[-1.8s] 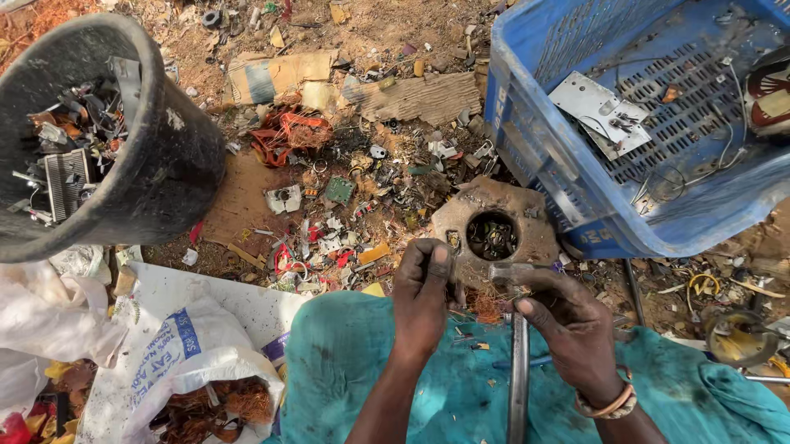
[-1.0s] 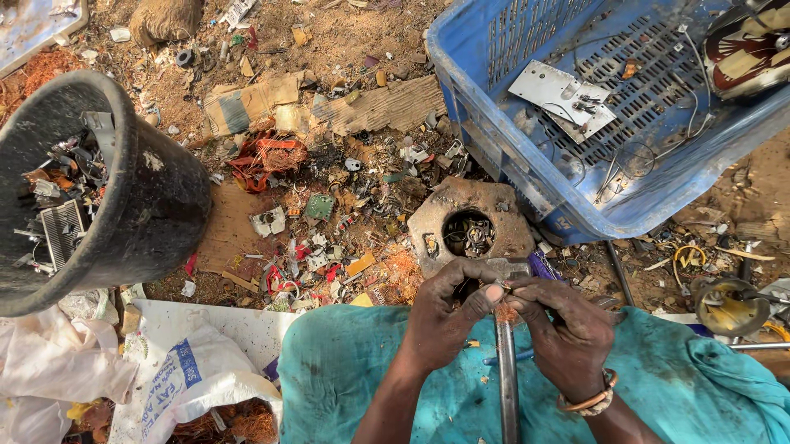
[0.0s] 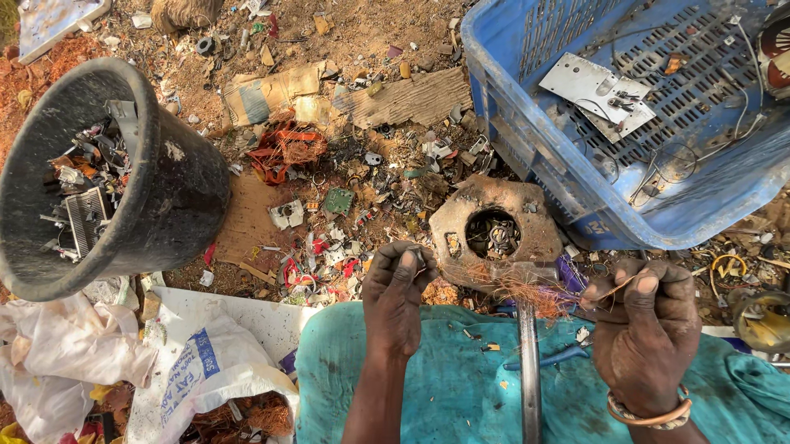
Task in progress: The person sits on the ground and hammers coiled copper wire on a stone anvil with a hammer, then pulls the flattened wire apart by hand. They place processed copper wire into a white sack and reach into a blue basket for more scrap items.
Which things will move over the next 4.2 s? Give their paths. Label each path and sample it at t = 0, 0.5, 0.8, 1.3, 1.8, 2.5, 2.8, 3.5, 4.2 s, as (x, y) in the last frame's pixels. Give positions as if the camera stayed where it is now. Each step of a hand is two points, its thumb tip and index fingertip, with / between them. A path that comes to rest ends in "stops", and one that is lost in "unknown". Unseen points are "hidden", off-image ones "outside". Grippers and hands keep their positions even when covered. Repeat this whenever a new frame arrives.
bundle of thin copper wire: (525, 291) (557, 305) (576, 300) (551, 318) (385, 310) (473, 313) (559, 337) (550, 325) (539, 311)
left hand: (407, 257)/(409, 248) (392, 272)/(382, 254) (124, 301)/(104, 299) (543, 372)/(512, 289) (306, 225)/(332, 227) (380, 245)/(395, 243) (545, 330)/(545, 280) (496, 264)/(479, 275) (524, 337)/(511, 256)
right hand: (649, 284)/(644, 291) (669, 275)/(661, 281) (625, 268)/(625, 274) (584, 310)/(583, 309) (507, 310)/(525, 258) (561, 328)/(506, 267) (565, 270)/(537, 271) (590, 298)/(586, 243) (566, 267)/(536, 253)

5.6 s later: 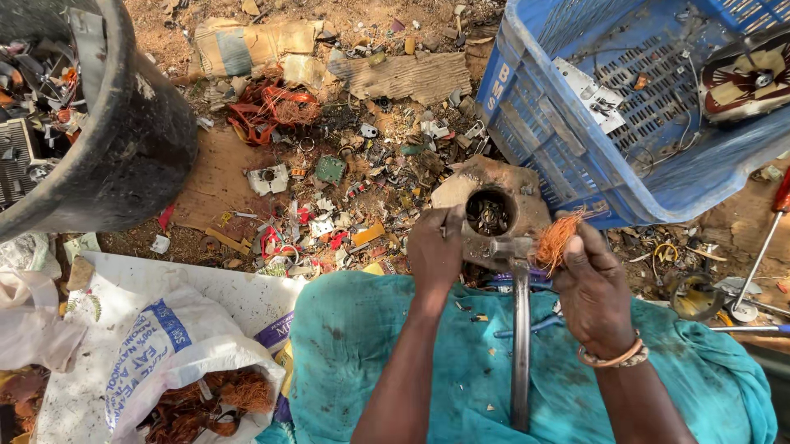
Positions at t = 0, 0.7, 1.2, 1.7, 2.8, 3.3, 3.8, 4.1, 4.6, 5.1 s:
bundle of thin copper wire: (557, 241) (545, 259) (530, 260) (519, 278) (577, 251) (531, 281) (555, 250) (363, 330) hidden hidden
white sack with blue print: (188, 370) (188, 370) (188, 370) (188, 370) (188, 370) (188, 370) (188, 370) (188, 370) (169, 381) (177, 361)
left hand: (465, 216)/(463, 218) (448, 259)/(435, 255) (443, 261)/(433, 255) (501, 266)/(488, 257) (463, 289)/(467, 286) (485, 272)/(506, 248) (544, 278)/(537, 254) (348, 337)/(338, 324) (242, 382)/(231, 367) (239, 386)/(235, 379)
right hand: (573, 245)/(566, 219) (560, 258)/(553, 234) (542, 266)/(536, 241) (510, 295)/(510, 262) (572, 265)/(586, 236) (529, 302)/(536, 242) (552, 267)/(547, 257) (401, 364)/(372, 330) (262, 377)/(255, 371) (294, 396)/(284, 384)

